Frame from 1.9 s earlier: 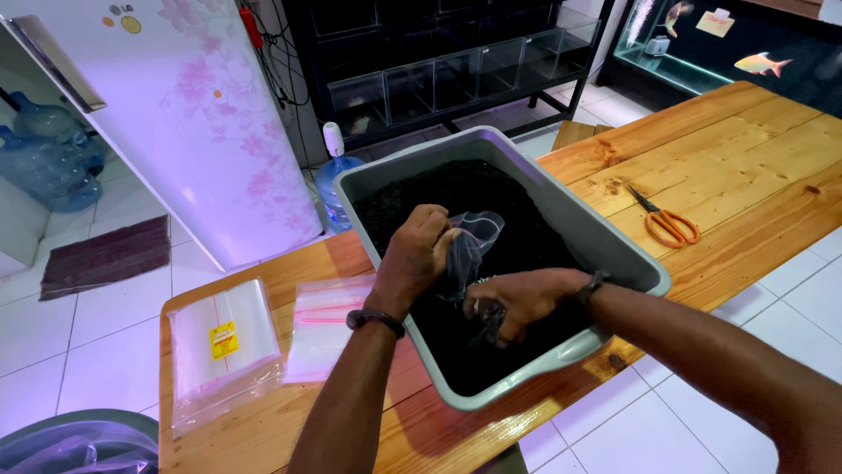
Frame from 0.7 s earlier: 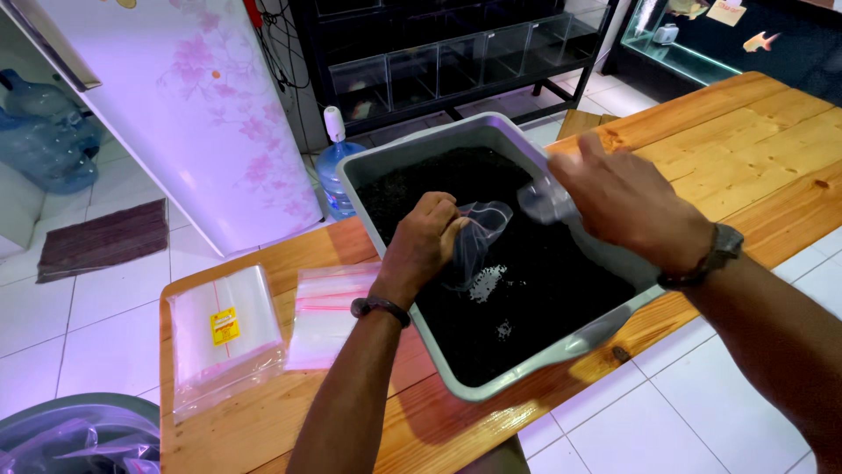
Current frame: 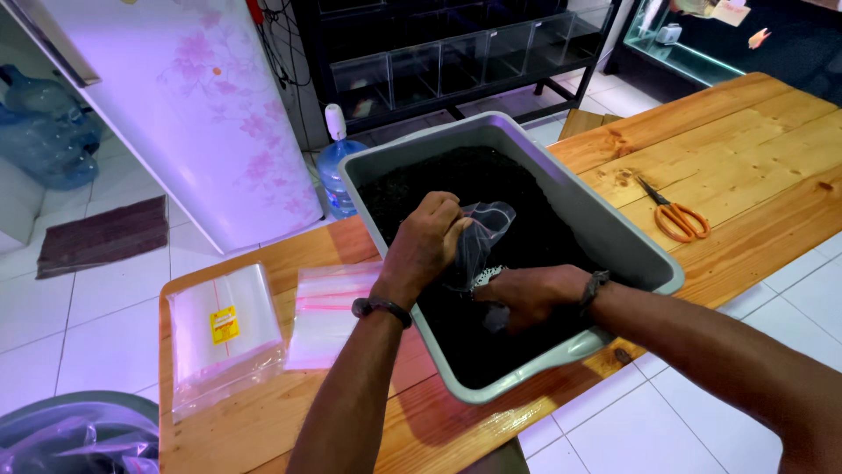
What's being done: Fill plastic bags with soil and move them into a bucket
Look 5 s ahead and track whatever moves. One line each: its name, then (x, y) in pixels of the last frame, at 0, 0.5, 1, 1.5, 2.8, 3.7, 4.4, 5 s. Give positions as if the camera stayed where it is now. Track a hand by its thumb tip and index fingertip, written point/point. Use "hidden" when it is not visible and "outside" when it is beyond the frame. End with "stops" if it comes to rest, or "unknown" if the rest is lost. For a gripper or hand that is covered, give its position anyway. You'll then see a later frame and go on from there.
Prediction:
clear plastic cup: (495, 313) (508, 286) (518, 193) (548, 206) (511, 289) (498, 187) (550, 300) (550, 300)
right hand: (510, 324)/(478, 307) (520, 311)/(486, 280) (554, 207)/(528, 171) (598, 198)/(563, 185) (524, 317)/(498, 293) (541, 186)/(496, 160) (502, 249)/(500, 221) (481, 254)/(479, 249)

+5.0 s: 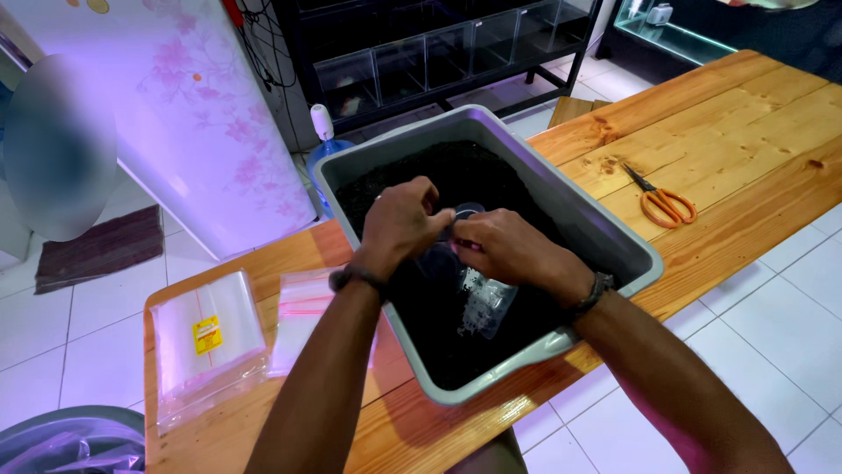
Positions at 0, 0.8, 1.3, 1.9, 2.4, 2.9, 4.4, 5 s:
clear zip bag: (447, 246) (446, 213) (454, 225) (456, 237) (471, 232) (511, 191) (250, 418) (239, 440)
left hand: (450, 210)/(432, 205) (404, 165)/(401, 175) (419, 191)/(419, 196) (435, 205)/(435, 198) (474, 269)/(455, 217) (461, 245)/(461, 239) (230, 371)/(234, 369) (186, 423)/(201, 415)
right hand: (458, 252)/(457, 246) (493, 165)/(496, 160) (480, 216)/(482, 157) (472, 211)/(482, 166) (473, 183)/(484, 180) (539, 100)/(547, 115) (209, 369)/(237, 357) (275, 370)/(276, 359)

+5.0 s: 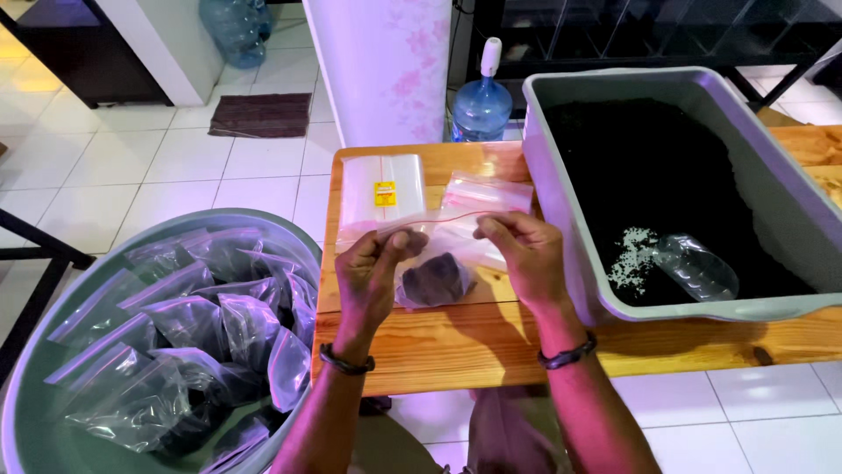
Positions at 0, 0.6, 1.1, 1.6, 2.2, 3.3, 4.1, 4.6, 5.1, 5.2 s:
clear zip bag: (434, 266) (440, 264) (440, 267) (443, 269) (438, 266) (434, 268) (170, 380) (180, 407) (217, 386) (212, 385)
left hand: (409, 232)/(416, 233) (409, 233)/(411, 227) (430, 229)/(420, 215) (442, 228)/(437, 212) (409, 243)/(382, 198) (415, 264)/(412, 258) (128, 386)/(129, 387) (148, 425)/(151, 429) (194, 409)/(194, 418) (195, 408)/(199, 411)
right hand: (476, 226)/(478, 219) (482, 220)/(483, 213) (452, 226)/(450, 203) (452, 227)/(446, 221) (460, 224)/(453, 222) (478, 246)/(475, 242) (211, 325)/(204, 322) (207, 369)/(206, 366) (246, 351)/(251, 352) (247, 350)/(250, 350)

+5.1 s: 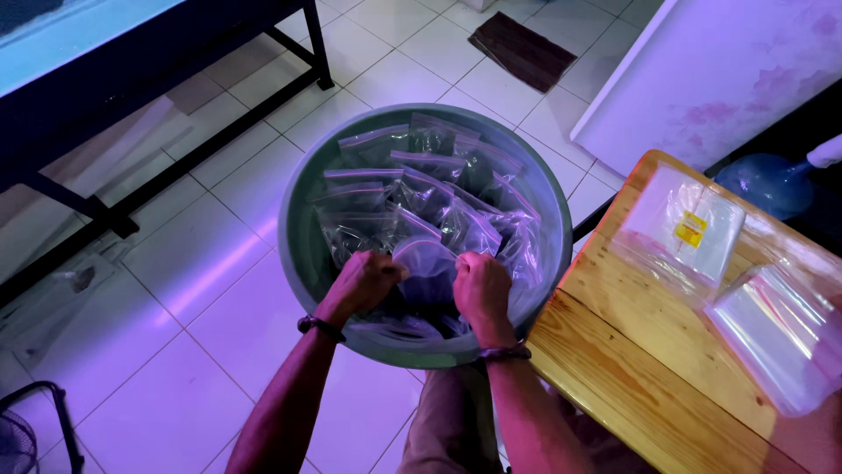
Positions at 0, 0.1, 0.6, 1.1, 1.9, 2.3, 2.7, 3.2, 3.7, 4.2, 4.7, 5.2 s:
clear zip bag: (426, 273) (422, 268) (426, 269) (487, 222) stops
clear zip bag: hidden hidden hidden hidden (775, 342) (769, 339) (807, 349) (810, 360) (816, 351) (745, 324) (736, 330) (740, 331)
left hand: (405, 277)/(397, 283) (404, 277)/(401, 279) (406, 269)/(401, 267) (601, 264)/(598, 258) (760, 341)/(748, 295) (756, 324)/(747, 276) (796, 304)/(783, 295) (815, 326)/(771, 337) (815, 293)/(806, 308) outside/(831, 353) (812, 346)/(806, 351) (826, 354)/(809, 357)
right hand: (458, 263)/(456, 264) (460, 262)/(456, 262) (457, 263)/(460, 253) (599, 258)/(607, 253) (797, 362)/(831, 358) (796, 356)/(786, 354) outside (837, 368)/(836, 362) outside outside (826, 369)/(816, 354) (830, 369)/(801, 364)

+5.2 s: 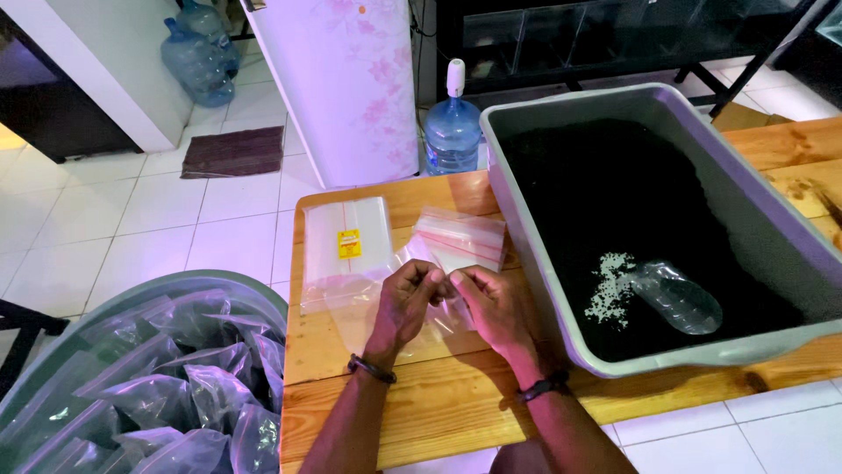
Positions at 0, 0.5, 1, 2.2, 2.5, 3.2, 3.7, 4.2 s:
clear plastic cup: (679, 298) (679, 298) (679, 298) (679, 298) (679, 298) (654, 298) (642, 285) (645, 296)
clear zip bag: (392, 300) (388, 301) (388, 301) (534, 243) (605, 209) (655, 152) (638, 156) (645, 161)
left hand: (440, 270)/(442, 276) (442, 275)/(444, 283) (445, 271)/(448, 295) (508, 244)/(497, 242) (607, 206)/(596, 192) (635, 144)/(612, 152) (616, 165)/(596, 174) (620, 170)/(602, 180)
right hand: (454, 275)/(445, 283) (449, 286)/(443, 288) (452, 276)/(444, 282) (588, 217)/(568, 196) (685, 184)/(667, 156) (668, 326)/(632, 267) (637, 283)/(637, 246) (679, 295)/(644, 260)

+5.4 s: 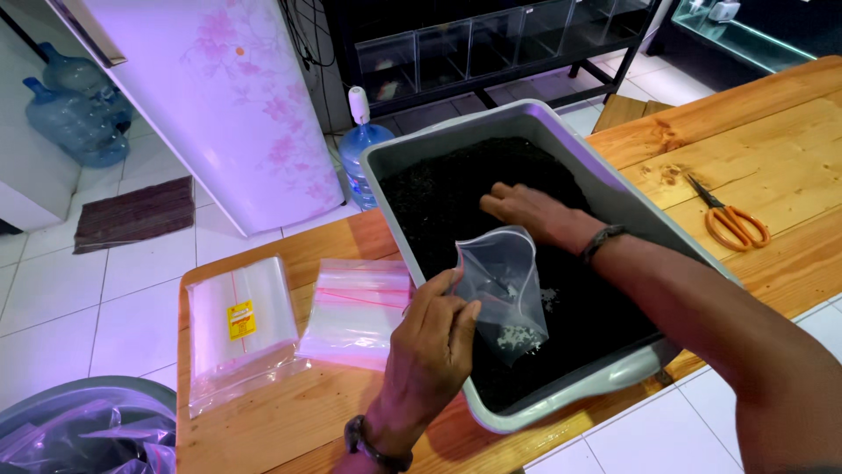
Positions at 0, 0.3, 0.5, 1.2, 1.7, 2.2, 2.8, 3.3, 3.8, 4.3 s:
clear plastic cup: (507, 219) (482, 223) (493, 202) (540, 199) (546, 191) (548, 240) (530, 229) (557, 194) (539, 205) (542, 215)
left hand: (473, 306)/(464, 310) (477, 306)/(464, 314) (480, 295)/(468, 301) (505, 243)/(484, 252) (493, 256)/(477, 267) (475, 271)/(466, 282) (484, 274)/(471, 284) stops
right hand: (491, 230)/(491, 215) (483, 250)/(470, 217) (500, 234)/(493, 186) (583, 180)/(543, 154) (567, 165)/(535, 153) (550, 234)/(536, 217) (521, 257)/(516, 218) (570, 216)/(552, 159) (560, 178)/(525, 172) (545, 205)/(536, 194)

